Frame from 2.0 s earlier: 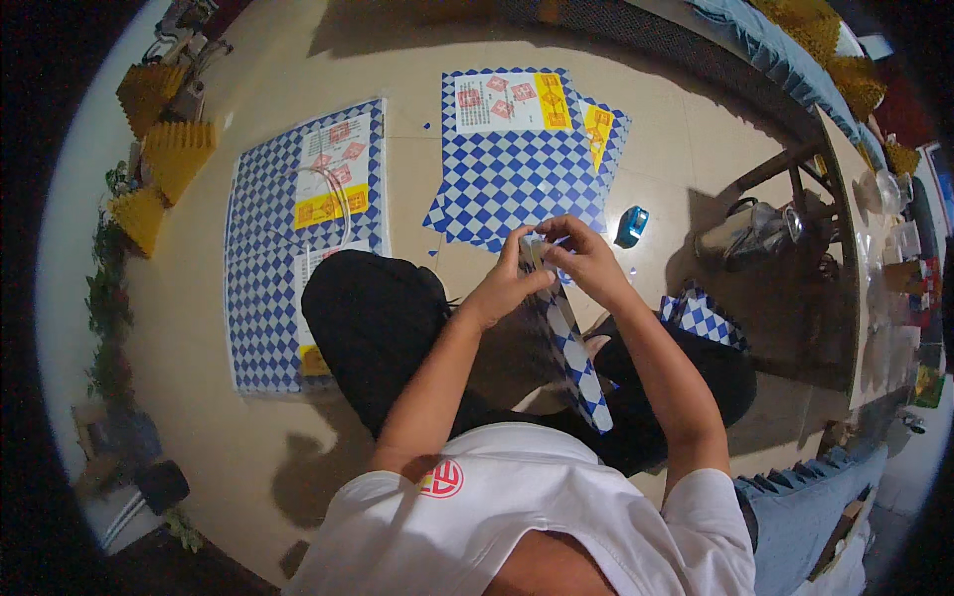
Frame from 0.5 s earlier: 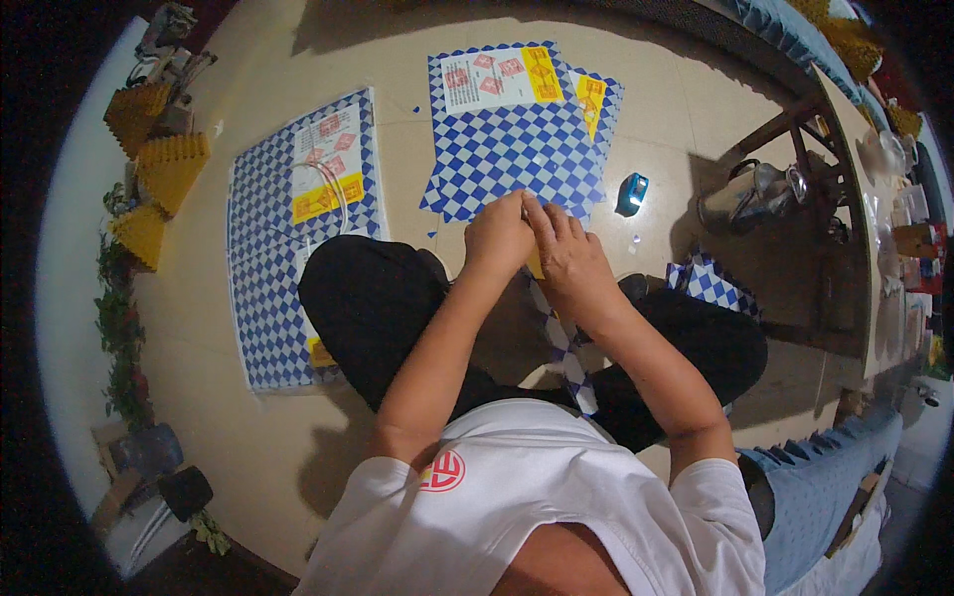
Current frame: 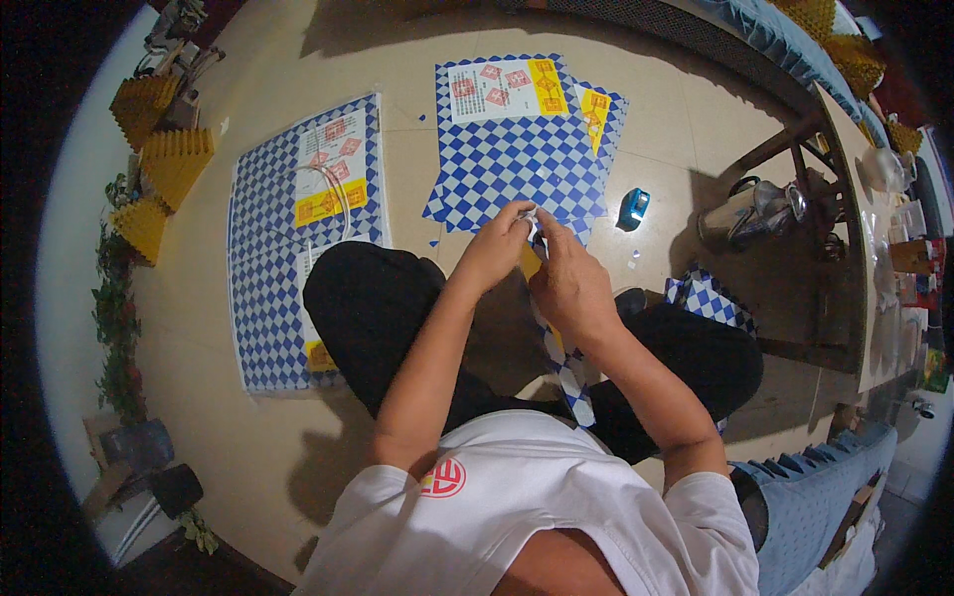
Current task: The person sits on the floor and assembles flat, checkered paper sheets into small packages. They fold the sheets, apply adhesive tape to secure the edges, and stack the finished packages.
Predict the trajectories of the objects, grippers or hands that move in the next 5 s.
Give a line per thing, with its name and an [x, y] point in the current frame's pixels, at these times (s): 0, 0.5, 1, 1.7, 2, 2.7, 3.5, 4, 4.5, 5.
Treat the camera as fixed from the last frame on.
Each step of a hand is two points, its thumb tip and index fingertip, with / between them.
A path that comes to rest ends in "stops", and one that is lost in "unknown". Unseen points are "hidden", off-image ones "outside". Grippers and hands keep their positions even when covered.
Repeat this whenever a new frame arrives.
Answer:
folded blue checkered paper package: [555, 337] [558, 329] [556, 324] [555, 325] [556, 328] [527, 276] [514, 279] [508, 251] [516, 257] [526, 244]
left hand: [524, 219]/[532, 210] [521, 217]/[534, 206] [518, 220]/[523, 223] [520, 221]/[531, 212] [525, 217]/[537, 220] [442, 169]/[454, 174] [450, 189]/[462, 190] [459, 165]/[468, 153] [455, 170]/[463, 162] [454, 174]/[461, 168]
right hand: [543, 271]/[541, 213] [541, 248]/[543, 223] [540, 235]/[539, 214] [540, 248]/[539, 228] [557, 294]/[551, 272] [594, 314]/[565, 297] [570, 343]/[566, 321] [548, 325]/[545, 307] [630, 228]/[633, 226] [635, 221]/[630, 226]

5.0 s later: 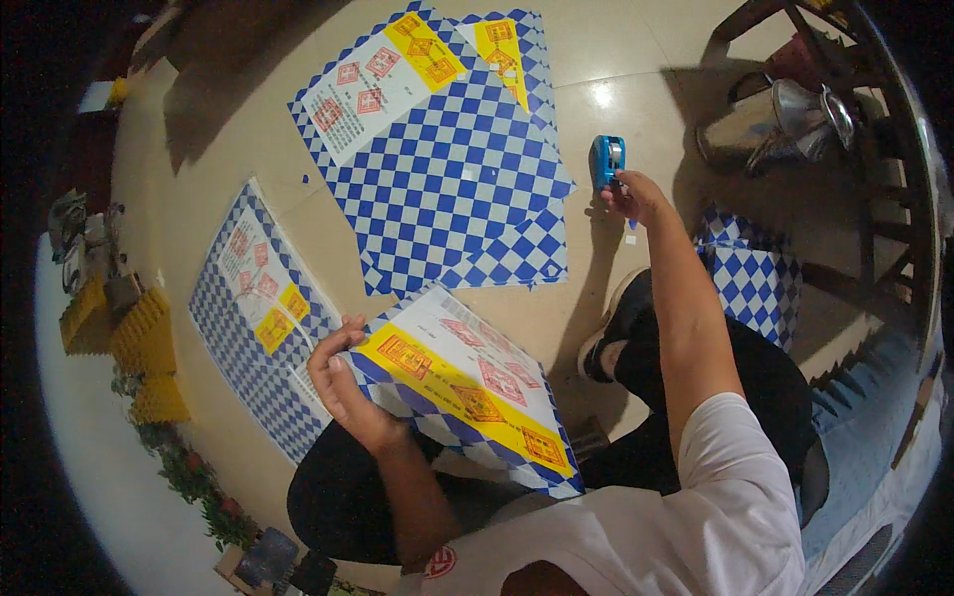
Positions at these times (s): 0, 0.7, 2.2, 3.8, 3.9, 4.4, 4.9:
folded blue checkered paper package: [471, 387] [458, 388] [439, 426] [459, 422] [461, 412] [499, 432] [483, 399]
left hand: [336, 361]/[340, 333] [333, 360]/[336, 328] [342, 334]/[343, 306] [330, 342]/[330, 305] [333, 341]/[334, 305] [425, 369]/[421, 341] [389, 362]/[405, 336]
right hand: [617, 171]/[613, 177] [617, 189]/[616, 198] [349, 364]/[301, 348] [353, 352]/[337, 313] [372, 341]/[363, 307] [601, 174]/[619, 161] [613, 174]/[623, 172]

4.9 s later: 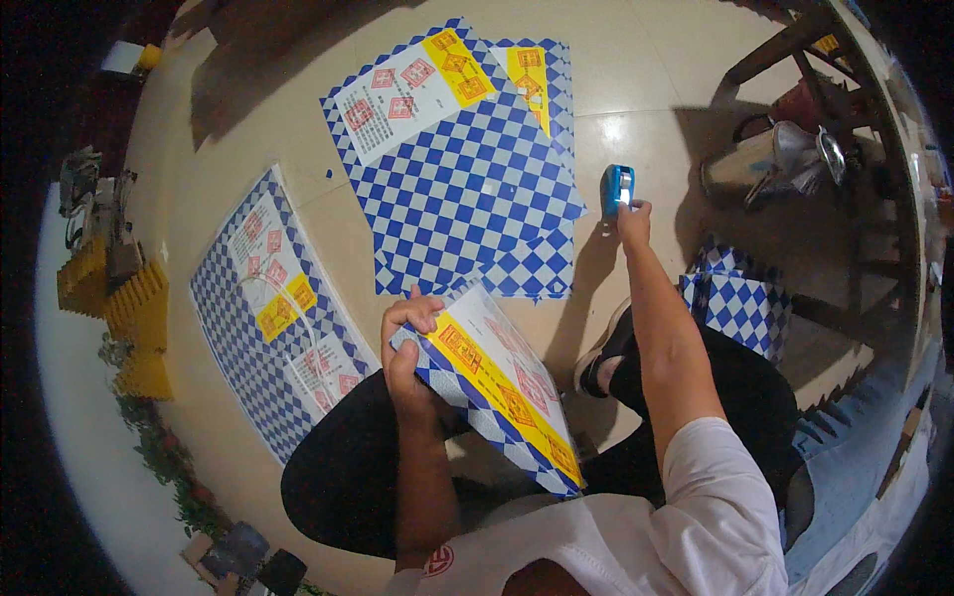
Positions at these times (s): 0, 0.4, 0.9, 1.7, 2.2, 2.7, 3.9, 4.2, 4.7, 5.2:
folded blue checkered paper package: [495, 387] [498, 380] [498, 381] [516, 417] [518, 444] [521, 450] [519, 449] [521, 445] stops
left hand: [410, 343]/[426, 322] [426, 357]/[426, 310] [423, 361]/[421, 317] [482, 344]/[478, 300] [480, 355]/[450, 300] [506, 354]/[474, 296] [489, 345]/[479, 302] [479, 344]/[458, 306] [474, 356]/[388, 329] [458, 349]/[461, 327]
right hand: [620, 202]/[630, 202] [625, 203]/[623, 204] [614, 216]/[607, 220] [483, 255]/[479, 252] [453, 353]/[381, 327] [442, 354]/[403, 364] [455, 327]/[411, 362] [457, 323]/[413, 344] [462, 331]/[410, 314] [469, 333]/[442, 310]

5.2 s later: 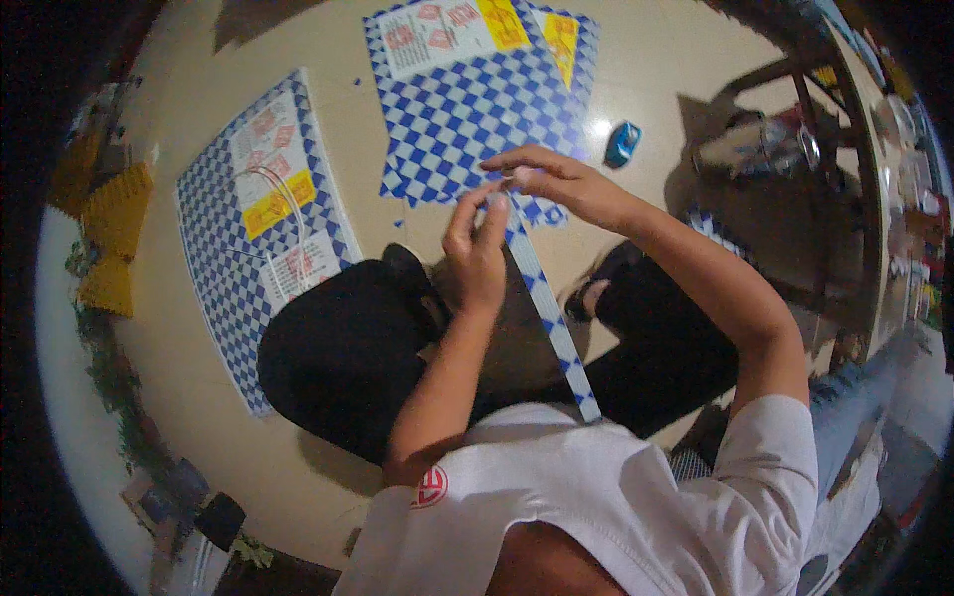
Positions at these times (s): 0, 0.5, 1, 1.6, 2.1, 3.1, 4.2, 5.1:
folded blue checkered paper package: [546, 305] [495, 238] [450, 175] [444, 184] [444, 177] [448, 174] stops
left hand: [496, 201]/[499, 187] [355, 175]/[376, 165] [318, 159]/[332, 142] [431, 159]/[447, 150] [420, 168]/[403, 137] [423, 155]/[410, 132] [427, 143]/[431, 116] [465, 150]/[436, 116]
right hand: [517, 178]/[487, 166] [659, 257]/[606, 247] [586, 188]/[564, 179] [539, 199]/[517, 190] [624, 160]/[626, 161] [620, 169]/[618, 177] [476, 145]/[487, 141] [479, 158]/[457, 151]

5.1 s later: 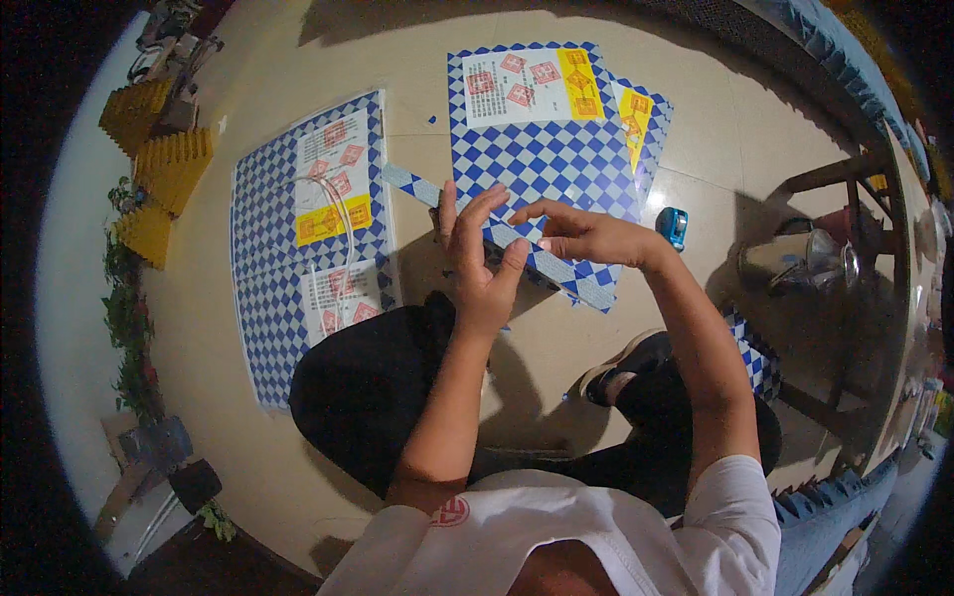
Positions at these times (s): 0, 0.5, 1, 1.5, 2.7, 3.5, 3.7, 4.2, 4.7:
folded blue checkered paper package: [504, 241] [508, 240] [598, 187] [654, 232] [710, 415] [709, 362] stops
blue checkered paper sheet with label: [537, 146] [537, 146] [537, 146] [537, 146] [537, 146] [523, 162] [522, 160] [525, 161] [559, 203]
left hand: [527, 239]/[506, 199] [519, 234]/[517, 196] [459, 248]/[453, 241] [458, 251]/[471, 216] [475, 278]/[483, 263] [461, 264]/[439, 251] [457, 259]/[434, 252] [454, 259]/[448, 257] [465, 262]/[474, 266]
right hand: [538, 245]/[518, 231] [537, 293]/[538, 220] [759, 254]/[750, 222] [795, 320]/[770, 309] [684, 447]/[692, 447] [602, 236]/[619, 228] [607, 240]/[620, 239] [610, 224]/[620, 220] [613, 293]/[616, 254]

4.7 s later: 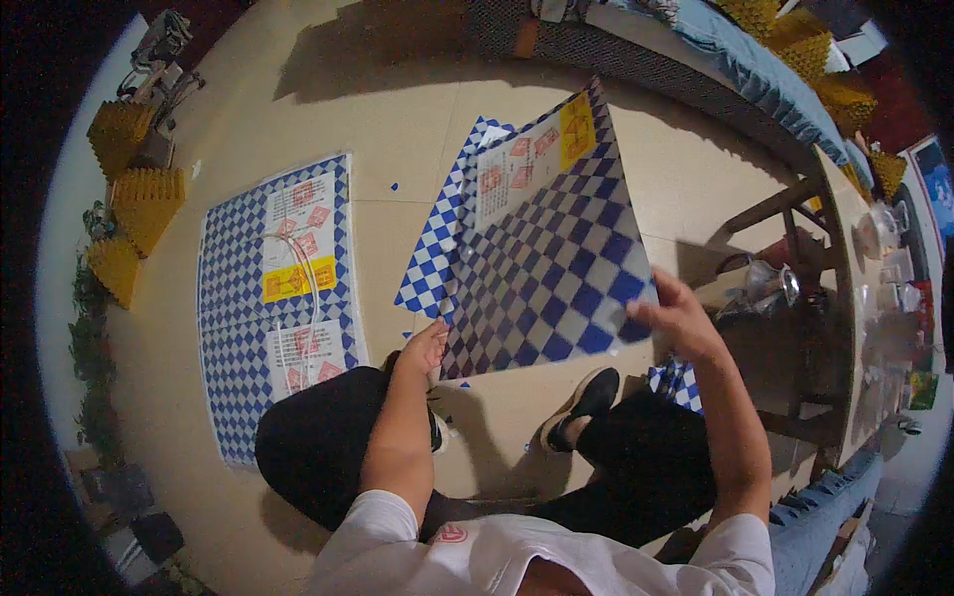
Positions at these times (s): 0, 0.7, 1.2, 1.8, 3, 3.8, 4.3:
blue checkered paper sheet with label: [544, 253] [560, 351] [656, 309] [544, 264] [528, 301] [659, 374] [671, 410]
left hand: [444, 322]/[451, 328] [499, 411]/[500, 391] [514, 311]/[517, 286] [401, 305]/[387, 272] [345, 257]/[333, 256] [700, 353]/[705, 243] [702, 343]/[689, 329]
right hand: [629, 308]/[622, 278] [665, 368]/[664, 347] [752, 510]/[762, 472] [689, 292]/[680, 272] [714, 308]/[691, 285] [759, 334]/[740, 301] [742, 314]/[754, 286]

